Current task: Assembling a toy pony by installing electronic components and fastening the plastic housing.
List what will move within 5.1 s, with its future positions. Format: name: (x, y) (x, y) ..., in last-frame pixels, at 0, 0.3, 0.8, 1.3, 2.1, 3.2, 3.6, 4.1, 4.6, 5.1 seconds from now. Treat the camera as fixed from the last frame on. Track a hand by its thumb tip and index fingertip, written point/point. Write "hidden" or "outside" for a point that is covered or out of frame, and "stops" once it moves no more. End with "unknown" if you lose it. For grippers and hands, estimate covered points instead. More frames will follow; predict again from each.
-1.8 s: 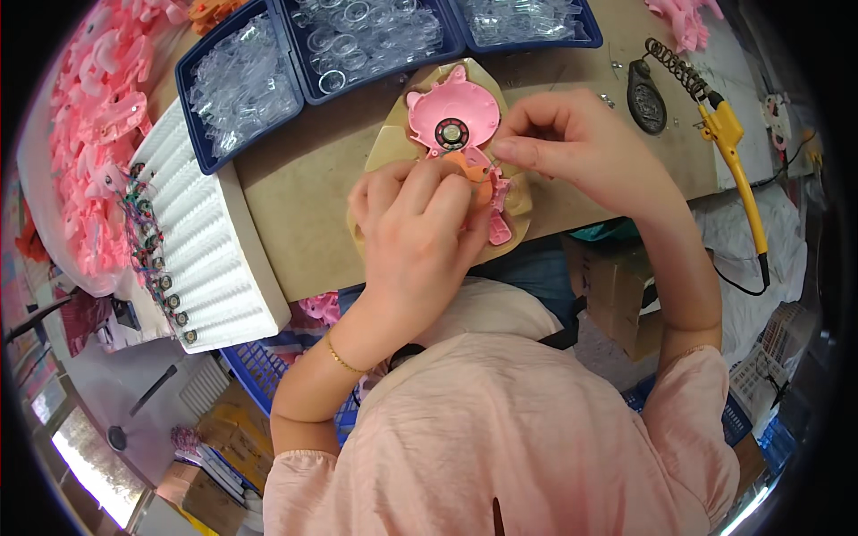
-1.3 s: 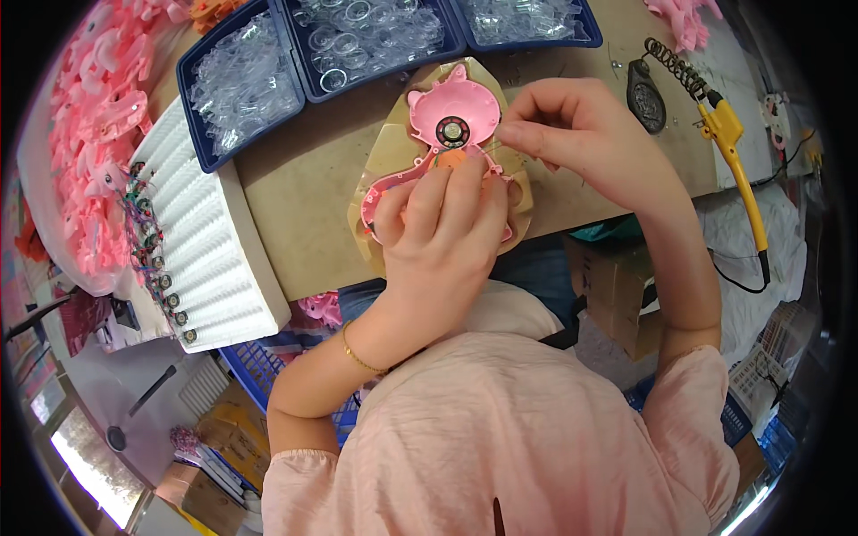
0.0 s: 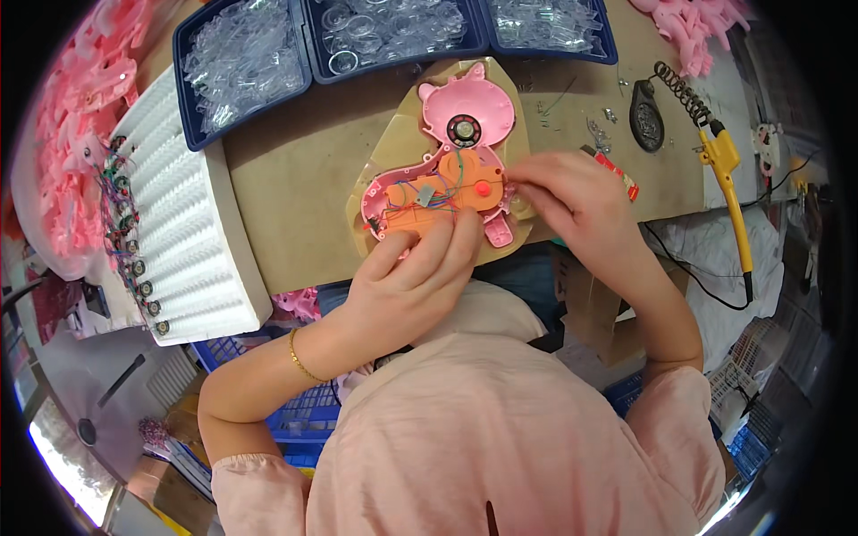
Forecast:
pink pony shell half: hidden hidden hidden hidden (136, 17) (298, 129) (248, 207) (258, 211) (274, 215) (363, 173)
clear plastic dome: hidden hidden hidden hidden (512, 87) (515, 170) (514, 197) (519, 196) (516, 196) hidden
left hand: (442, 258)/(469, 226) (448, 267)/(462, 228) (453, 281)/(466, 251) (352, 180)/(352, 99) (110, 63)/(120, 50) (194, 342)/(295, 178) (246, 284)/(277, 187) (247, 273)/(273, 175) (268, 273)/(288, 193) (361, 215)/(355, 178)
right hand: (524, 194)/(521, 178) (517, 197)/(516, 184) (514, 194)/(521, 172) (373, 29)/(368, 16) (506, 117)/(489, 73) (399, 244)/(369, 169) (531, 240)/(540, 188) (534, 198)/(530, 177) (529, 221)/(515, 199) (461, 268)/(454, 251)

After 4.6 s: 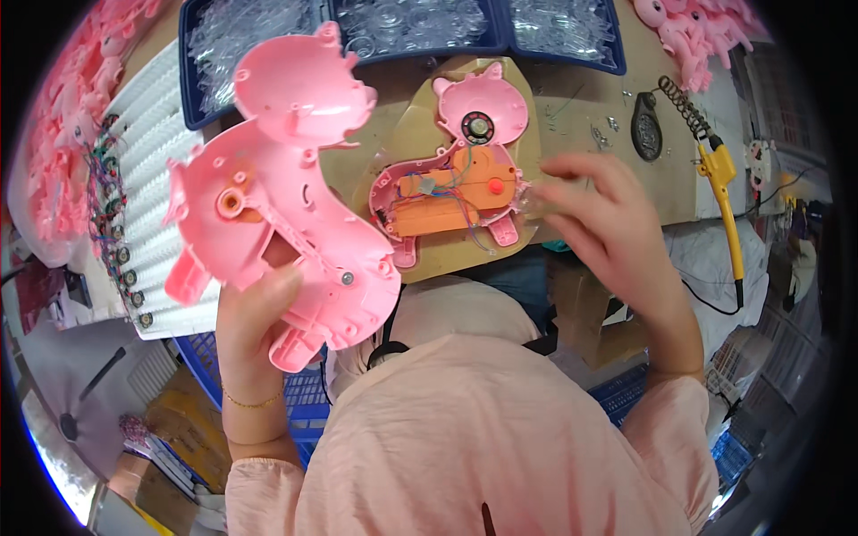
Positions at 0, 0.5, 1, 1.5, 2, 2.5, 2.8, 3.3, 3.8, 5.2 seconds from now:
pink pony shell half: (282, 201) (377, 163) (408, 170) (407, 174) (415, 174) (527, 190) (499, 157) (488, 155) (494, 170) (460, 173)
left hand: (276, 263)/(294, 180) (375, 207)/(367, 168) (421, 228)/(398, 193) (421, 231)/(398, 185) (422, 227)/(401, 186) (454, 208)/(490, 163) (428, 233)/(436, 202) (444, 268)/(484, 217) (440, 262)/(468, 216) (457, 275)/(476, 231)
right hand: (539, 224)/(527, 201) (470, 268)/(465, 250) (438, 226)/(433, 204) (442, 226)/(445, 210) (448, 219)/(456, 205) (507, 226)/(460, 153) (508, 196)/(466, 145) (480, 180)/(449, 143) (460, 200)/(494, 200) (492, 230)/(417, 162)

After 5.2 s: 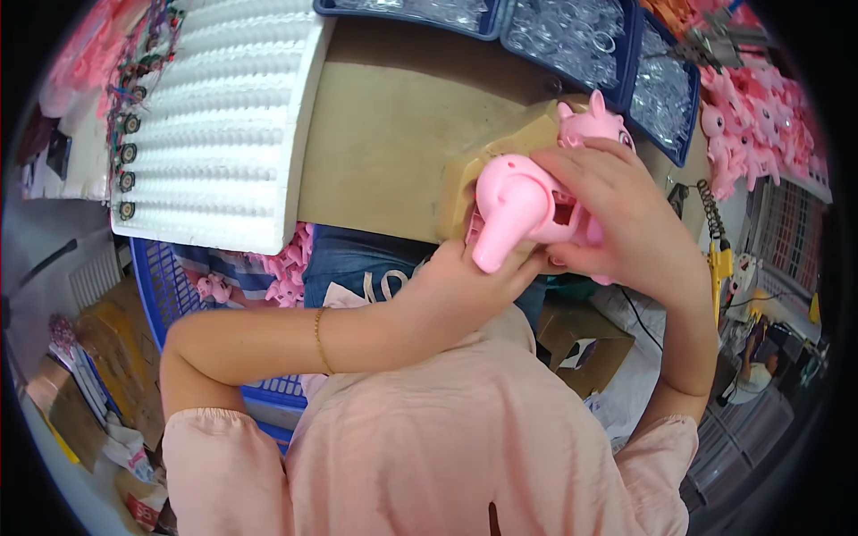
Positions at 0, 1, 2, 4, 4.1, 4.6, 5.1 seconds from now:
hanging pneumatic screwdriver: (717, 40) (717, 40) hidden (788, 141) (782, 134) (788, 177) (788, 220)
left hand: (499, 273)/(537, 241) (467, 223)/(489, 183) (532, 244)/(565, 186) (575, 219)/(596, 155) (577, 218)/(596, 154) (557, 205)/(592, 147) (556, 196)/(589, 155)
right hand: (565, 245)/(541, 163) (573, 247)/(549, 164) (621, 191)/(617, 183) unknown

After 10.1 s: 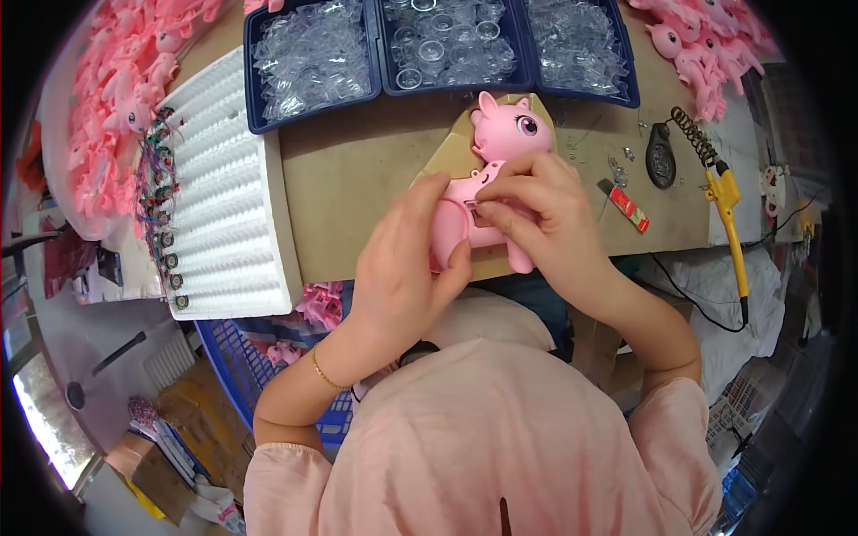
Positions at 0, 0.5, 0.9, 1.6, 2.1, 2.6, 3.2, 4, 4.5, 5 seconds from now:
pink pony shell half: (483, 194) (483, 194) (483, 194) (508, 260) (459, 271) (397, 215) (461, 268) (410, 273) (273, 363) hidden
pink pony shell half: (488, 181) (488, 181) (488, 181) (478, 212) (429, 234) (436, 224) (477, 308) (387, 230) (274, 347) hidden
clear plastic dome: hidden hidden hidden (427, 182) (358, 235) (358, 242) (405, 329) (343, 221) hidden hidden
small clear plastic insert: hidden hidden hidden (573, 38) (458, 300) (457, 298) hidden hidden hidden hidden
left hand: (459, 246)/(445, 177) (460, 245)/(470, 199) (466, 253)/(475, 195) (427, 259)/(474, 221) (425, 319)/(437, 249) (454, 350)/(440, 247) (438, 316)/(431, 255) (384, 335)/(414, 259) (269, 382)/(275, 356) (252, 331)/(283, 293)
right hand: (493, 212)/(492, 200) (499, 230)/(497, 205) (537, 168)/(531, 153) (576, 42)/(571, 27) (472, 311)/(476, 286) (451, 308)/(483, 186) (478, 313)/(485, 201) (539, 250)/(481, 150) (599, 81)/(586, 79) (655, 7)/outside

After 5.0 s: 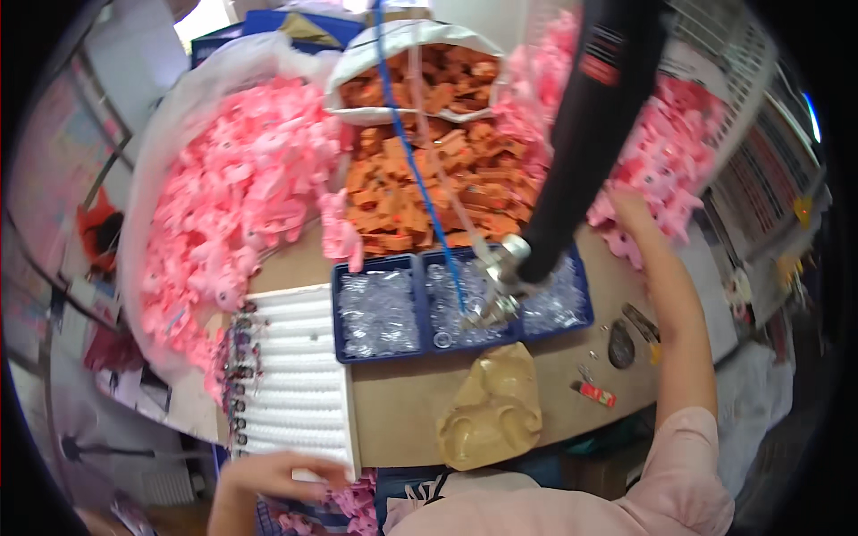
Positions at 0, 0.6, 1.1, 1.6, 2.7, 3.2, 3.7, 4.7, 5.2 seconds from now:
pink pony shell half: hidden (622, 163) (544, 385) (485, 399) stops
orange gearbox: hidden hidden (371, 335) (429, 432) (472, 435) (487, 438) (515, 408) (480, 421) (479, 422)
small speaker with wires and circuit board: hidden hidden hidden hidden hidden hidden hidden (215, 350) (428, 445)
left hand: (326, 489)/(346, 470) (384, 202)/(374, 200) (367, 338)/(367, 313) (409, 428)/(400, 400) (476, 421)/(470, 435) (470, 458)/(478, 422) (496, 438)/(485, 405) (195, 339)/(195, 326) (377, 438)/(382, 427)
right hand: (603, 205)/(603, 191) (611, 173)/(619, 165) (556, 408)/(544, 392) (486, 443)/(476, 416) (509, 454)/(505, 440) (517, 432)/(523, 396) (539, 400)/(528, 380) (498, 437)/(489, 432) (480, 454)/(473, 447)

